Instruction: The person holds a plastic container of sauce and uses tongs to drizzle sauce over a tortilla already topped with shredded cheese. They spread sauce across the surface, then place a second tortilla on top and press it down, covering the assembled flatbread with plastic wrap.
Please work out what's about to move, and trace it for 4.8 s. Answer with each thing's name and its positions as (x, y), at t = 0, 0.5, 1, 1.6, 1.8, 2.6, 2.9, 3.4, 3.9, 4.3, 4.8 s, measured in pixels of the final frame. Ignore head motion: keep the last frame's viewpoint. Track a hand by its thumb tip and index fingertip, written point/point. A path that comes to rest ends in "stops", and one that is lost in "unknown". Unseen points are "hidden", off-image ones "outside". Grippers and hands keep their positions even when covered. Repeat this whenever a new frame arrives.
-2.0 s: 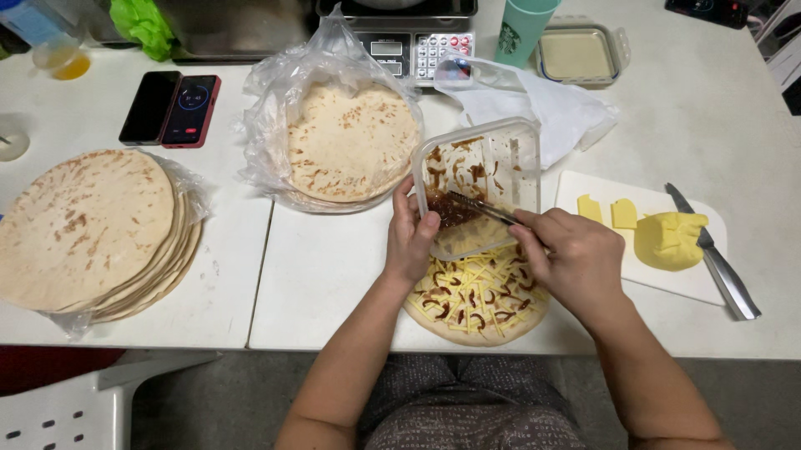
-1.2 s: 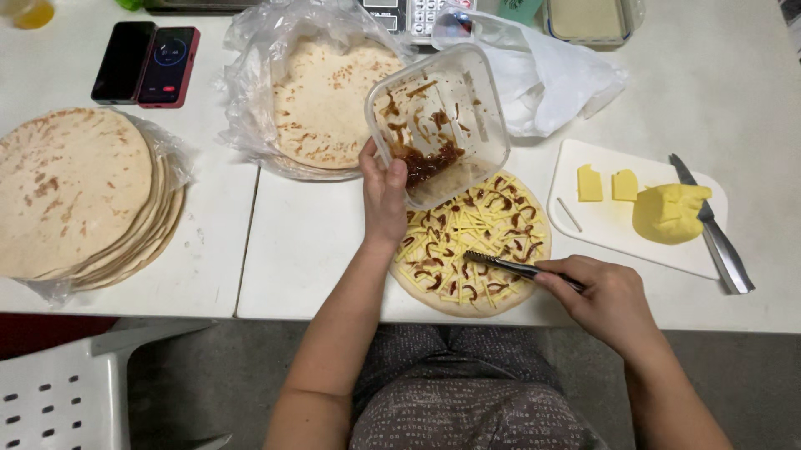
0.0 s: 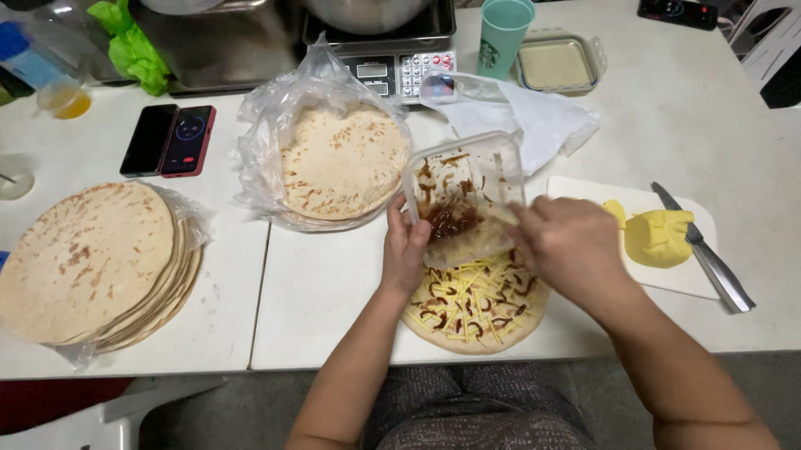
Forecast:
clear plastic container of brown topping: (464, 198) (456, 190) (459, 189) (434, 176) (432, 176) (435, 177) (450, 186) (470, 195) (467, 194) (466, 193) (441, 179)
metal tongs: (503, 217) (523, 210) (503, 205) (559, 265) (547, 297) (555, 282) (553, 245) (506, 204) (506, 199) (501, 201) (560, 247)
left hand: (426, 222)/(409, 190) (420, 218)/(399, 187) (424, 218)/(403, 186) (405, 210)/(380, 188) (400, 209)/(379, 187) (402, 211)/(380, 188) (416, 219)/(392, 189) (436, 225)/(406, 190) (436, 223)/(404, 190) (434, 221)/(404, 189) (413, 215)/(384, 187)
right hand: (504, 228)/(510, 211) (539, 226)/(545, 214) (518, 216)/(522, 207) (590, 275)/(589, 261) (572, 307)/(570, 294) (576, 296)/(580, 282) (579, 259)/(583, 245) (524, 221)/(530, 208) (526, 215)/(534, 204) (517, 213)/(523, 202) (586, 262)/(591, 247)

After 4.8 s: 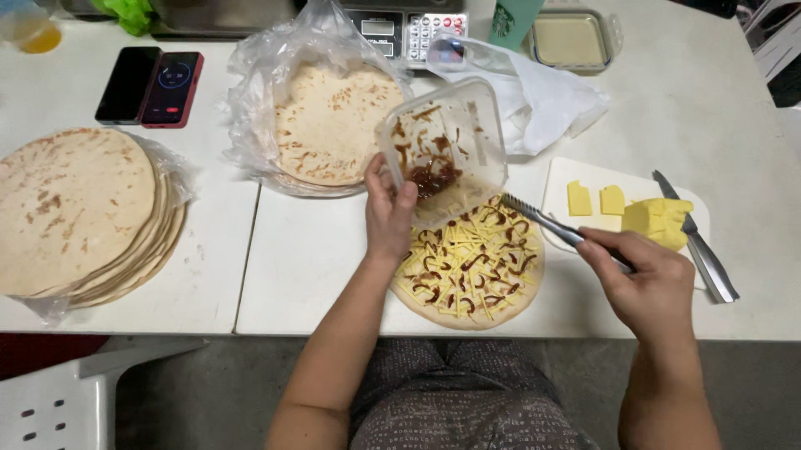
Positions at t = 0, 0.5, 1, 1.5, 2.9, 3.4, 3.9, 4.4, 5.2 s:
clear plastic container of brown topping: (443, 150) (439, 150) (456, 160) (470, 168) (433, 146) (458, 164) (460, 161) (445, 152) (416, 133)
metal tongs: (558, 229) (536, 258) (554, 217) (506, 174) (545, 245) (519, 203) (484, 192) (528, 196) (539, 224)
left hand: (412, 185)/(382, 154) (407, 183)/(379, 154) (421, 192)/(392, 157) (434, 196)/(405, 159) (404, 181)/(376, 153) (424, 194)/(395, 157) (427, 191)/(395, 157) (414, 184)/(383, 154) (383, 173)/(363, 152)
right hand: (583, 245)/(589, 231) (552, 271)/(561, 262) (576, 234)/(582, 222) (521, 193)/(531, 180) (563, 262)/(573, 254) (540, 221)/(548, 209) (497, 206)/(507, 196) (551, 213)/(558, 199) (558, 240)/(566, 229)

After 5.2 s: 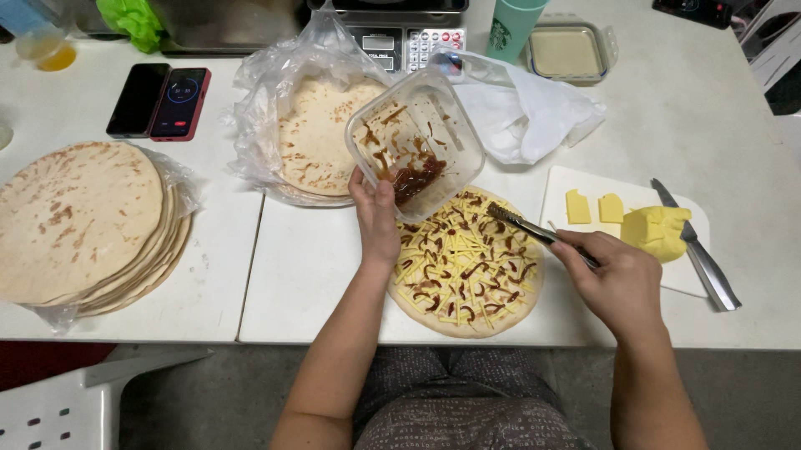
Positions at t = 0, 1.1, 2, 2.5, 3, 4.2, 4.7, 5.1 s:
clear plastic container of brown topping: (416, 144) (470, 182) (464, 178) (468, 179) (427, 151) (459, 172) (465, 174) (438, 159)
metal tongs: (538, 233) (499, 213) (516, 191) (492, 186) (544, 229) (508, 211) (480, 197) (526, 218)
left hand: (383, 183)/(364, 163) (424, 202)/(413, 175) (423, 197)/(408, 169) (429, 200)/(410, 172) (396, 185)/(369, 166) (418, 200)/(396, 165) (427, 202)/(403, 167) (408, 189)/(377, 165)
right hand: (557, 248)/(565, 237) (511, 230)/(517, 217) (531, 205)/(540, 194) (511, 197)/(516, 190) (567, 242)/(571, 230) (528, 228)/(536, 215) (499, 209)/(505, 199) (551, 231)/(556, 216)

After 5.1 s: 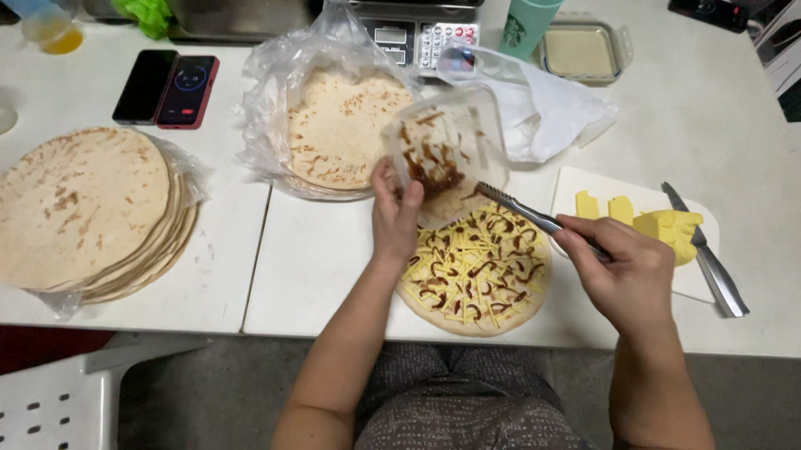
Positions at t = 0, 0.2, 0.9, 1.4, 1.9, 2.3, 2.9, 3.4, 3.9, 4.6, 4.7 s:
clear plastic container of brown topping: (447, 155) (413, 134) (422, 136) (470, 170) (463, 163) (463, 165) (460, 163) (423, 138) (424, 138) (470, 167) (469, 167)
metal tongs: (536, 217) (528, 247) (529, 236) (500, 206) (490, 197) (483, 197) (501, 200) (512, 265) (550, 243) (487, 202) (484, 202)
left hand: (416, 184)/(385, 159) (384, 172)/(358, 158) (389, 174)/(369, 158) (432, 199)/(407, 159) (425, 190)/(404, 160) (427, 191)/(404, 162) (425, 187)/(399, 161) (388, 175)/(367, 158) (389, 175)/(369, 158) (433, 199)/(405, 162) (433, 198)/(404, 162)
right hand: (561, 231)/(566, 216) (549, 258)/(551, 248) (550, 253)/(556, 243) (514, 220)/(523, 208) (511, 212)/(517, 201) (501, 212)/(510, 200) (523, 215)/(529, 204) (533, 276)/(536, 266) (570, 257)/(572, 247) (501, 216)/(511, 203) (501, 216)/(509, 206)

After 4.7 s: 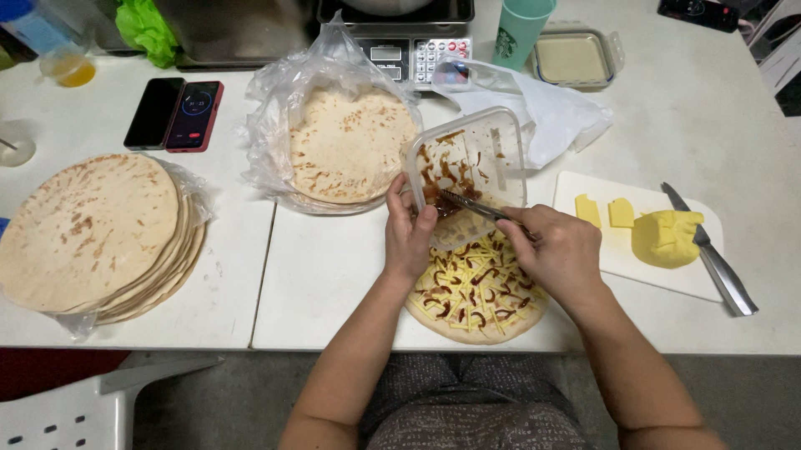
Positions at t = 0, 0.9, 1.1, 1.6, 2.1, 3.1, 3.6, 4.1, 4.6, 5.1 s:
clear plastic container of brown topping: (467, 176) (431, 158) (430, 157) (452, 169) (462, 173) (462, 173) (417, 151) (413, 149) (408, 149) (539, 188)
metal tongs: (483, 210) (532, 276) (535, 271) (536, 229) (493, 209) (497, 206) (549, 237) (526, 250) (574, 219) (569, 207)
left hand: (432, 209)/(404, 174) (399, 191)/(375, 171) (399, 191)/(373, 171) (419, 203)/(392, 173) (428, 208)/(400, 173) (429, 204)/(400, 173) (391, 187)/(362, 169) (384, 186)/(360, 170) (377, 184)/(359, 167) (491, 181)/(474, 169)
right hand: (501, 223)/(508, 213) (548, 288)/(553, 277) (552, 284)/(560, 274) (556, 243)/(563, 230) (506, 223)/(515, 212) (511, 218)/(517, 209) (572, 249)/(577, 238) (540, 258)/(544, 252) (598, 244)/(607, 231) (572, 230)/(597, 202)

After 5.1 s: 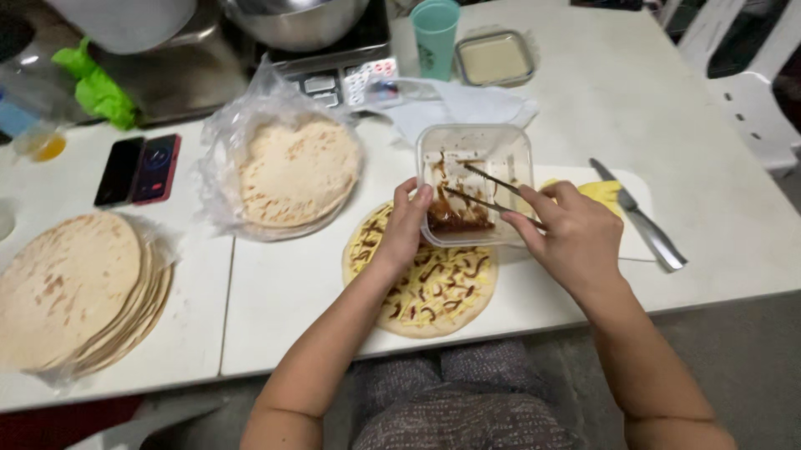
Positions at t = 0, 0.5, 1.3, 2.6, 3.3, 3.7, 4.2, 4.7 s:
clear plastic container of brown topping: (474, 184) (568, 98) (593, 100) stops
metal tongs: (498, 196) (597, 112) (617, 103) stops
plain round flatbread: (298, 171) (298, 171) (298, 171) (295, 151) (297, 153) (292, 154) (272, 151) (268, 131)
left hand: (427, 185)/(419, 176) (531, 86)/(543, 105) (507, 113)/(501, 111) (284, 167)/(282, 161) (296, 182)/(297, 177) (295, 185)/(298, 182) (283, 168)/(280, 167) (246, 164)/(245, 160)
right hand: (504, 217)/(520, 188) (741, 247)/(756, 233) (706, 324)/(706, 312) (534, 226)/(532, 212) (347, 176)/(345, 169) (335, 177)/(338, 170) (307, 170)/(296, 163) (307, 163)/(302, 160)

